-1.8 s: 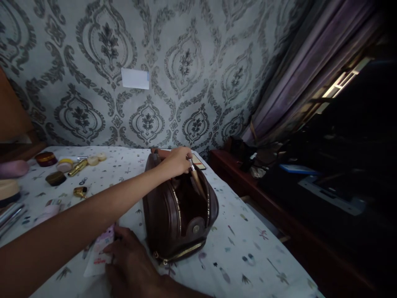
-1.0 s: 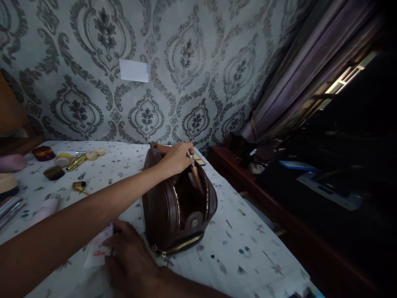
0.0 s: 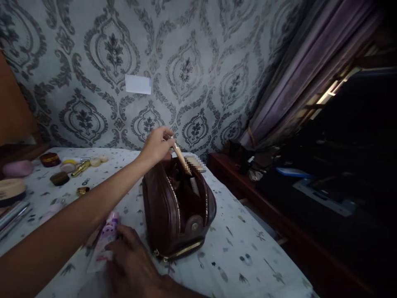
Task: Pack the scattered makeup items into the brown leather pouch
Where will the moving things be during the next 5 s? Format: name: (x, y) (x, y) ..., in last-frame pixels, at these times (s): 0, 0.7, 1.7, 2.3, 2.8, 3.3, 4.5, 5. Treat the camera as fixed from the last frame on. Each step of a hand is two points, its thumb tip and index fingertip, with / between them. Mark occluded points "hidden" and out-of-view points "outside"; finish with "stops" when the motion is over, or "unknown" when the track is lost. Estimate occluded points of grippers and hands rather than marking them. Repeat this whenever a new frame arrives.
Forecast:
beige makeup tube with silver end: (181, 156) (146, 158) (189, 170) (195, 182) (195, 182) hidden (198, 184) (198, 184)
small white tube: hidden (193, 185) (195, 166) (203, 156) (209, 152) (204, 161) (184, 156) (181, 162)
left hand: (173, 142)/(175, 137) (131, 137)/(132, 135) (183, 154)/(186, 150) (191, 168)/(192, 168) (190, 174)/(193, 173) unknown
right hand: (106, 271)/(101, 249) (191, 171)/(187, 169) (195, 152)/(196, 151) (208, 138)/(205, 138) (215, 134)/(211, 133) (210, 140)/(206, 139) (200, 163)/(201, 162) (209, 177)/(204, 171)

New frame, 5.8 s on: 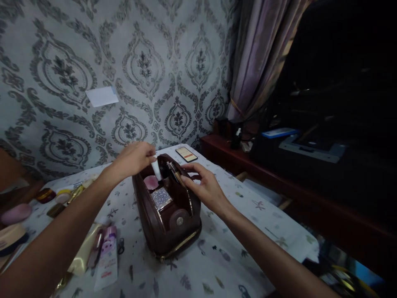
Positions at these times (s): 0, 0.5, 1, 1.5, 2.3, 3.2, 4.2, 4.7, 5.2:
small white tube: (156, 169) (161, 158) (166, 158) (171, 178) hidden (168, 185) (165, 181) stops
left hand: (154, 159)/(152, 163) (155, 148)/(152, 152) (154, 163)/(154, 168) (141, 183)/(145, 189) (141, 184)/(148, 186) (140, 183)/(148, 187) (117, 203)/(127, 193) (59, 241)/(72, 232) (45, 257)/(53, 246)
right hand: (183, 177)/(180, 169) (176, 174)/(173, 163) (174, 150)/(180, 150) (168, 170)/(169, 168) (166, 178)/(169, 178) (164, 173)/(167, 176) (129, 261)/(152, 267) (106, 286)/(104, 288) (106, 275)/(106, 247)

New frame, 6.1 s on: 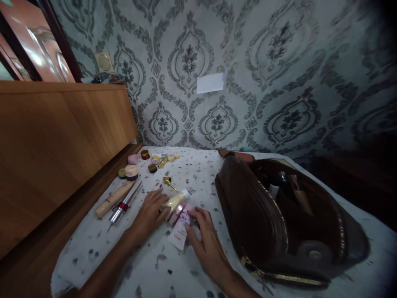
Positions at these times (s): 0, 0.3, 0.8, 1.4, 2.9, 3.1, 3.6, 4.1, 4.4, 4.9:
beige jar with navy blue end: (131, 172) (131, 172) (131, 172) (131, 172) (144, 169) (175, 193) (189, 224) (271, 214) (284, 152) (250, 167)
left hand: (168, 207)/(170, 201) (165, 191)/(165, 197) (168, 176)/(170, 178) (159, 158)/(155, 155) (144, 168)/(145, 160) (168, 184)/(176, 190) (188, 208)/(187, 211) (186, 209)/(196, 215) (193, 213)/(204, 223) (193, 216)/(203, 226)
right hand: (190, 225)/(187, 214) (192, 228)/(187, 215) (193, 229)/(188, 215) (193, 228)/(187, 216) (191, 226)/(187, 214) (193, 225)/(196, 206) (185, 241)/(200, 205) (316, 252)/(302, 184) (289, 158)/(299, 141) (260, 178)/(255, 163)

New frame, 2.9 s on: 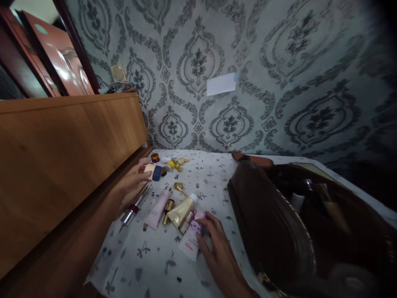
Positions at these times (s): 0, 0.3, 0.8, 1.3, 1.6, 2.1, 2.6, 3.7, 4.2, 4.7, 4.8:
beige jar with navy blue end: (153, 172) (184, 198) (203, 232) (344, 247) (322, 159) (274, 174) (261, 176) (262, 180) (267, 183) stops
left hand: (153, 172)/(154, 164) (176, 189)/(184, 195) (196, 214)/(196, 217) (195, 215)/(205, 222) (201, 219)/(214, 231) (201, 222)/(212, 234) (204, 229)/(211, 238) (212, 241)/(221, 247) unknown
right hand: (200, 233)/(196, 220) (201, 233)/(204, 212) (193, 248)/(209, 212) (337, 278)/(323, 197) (311, 165)/(324, 145) (277, 185)/(271, 169) (272, 188)/(262, 174) (280, 194)/(268, 183) unknown

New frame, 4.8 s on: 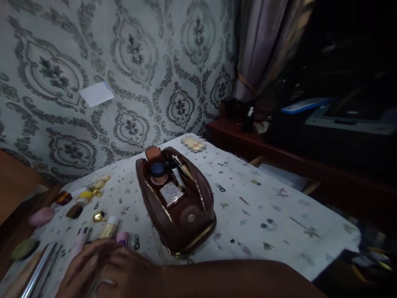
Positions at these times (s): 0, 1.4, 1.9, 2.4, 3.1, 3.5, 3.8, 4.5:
round pink jar: (41, 217) (41, 217) hidden hidden (63, 205) (118, 254) outside hidden
left hand: (96, 253)/(108, 242) (13, 242)/(22, 242) unknown
right hand: (97, 294)/(103, 290) (120, 246)/(113, 240) (122, 246)/(114, 239) (124, 245)/(115, 238) (120, 245)/(116, 238) (119, 235)/(120, 215) (123, 232)/(124, 219) (123, 229)/(122, 222)

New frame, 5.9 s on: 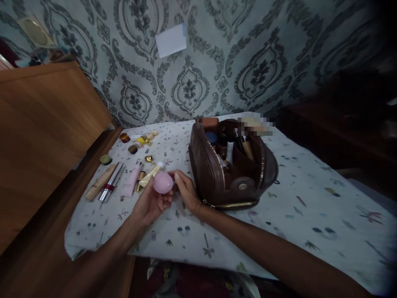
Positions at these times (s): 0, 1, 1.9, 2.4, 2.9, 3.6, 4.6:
round pink jar: (163, 183) (169, 176) (175, 162) stops
small olive green jar: (106, 159) (106, 159) (106, 159) (106, 159) (112, 153) (121, 144) (136, 154)
left hand: (155, 174)/(169, 181) (172, 184)/(170, 168) (175, 166)/(175, 163) (160, 154)/(160, 158) (118, 151)/(115, 147) (121, 141)/(126, 138) (138, 158)/(137, 155)
right hand: (175, 172)/(165, 177) (175, 170)/(168, 170) (177, 169)/(176, 167) (175, 169)/(174, 169) (177, 172)/(175, 171) (173, 170)/(170, 178) (166, 175)/(165, 182)

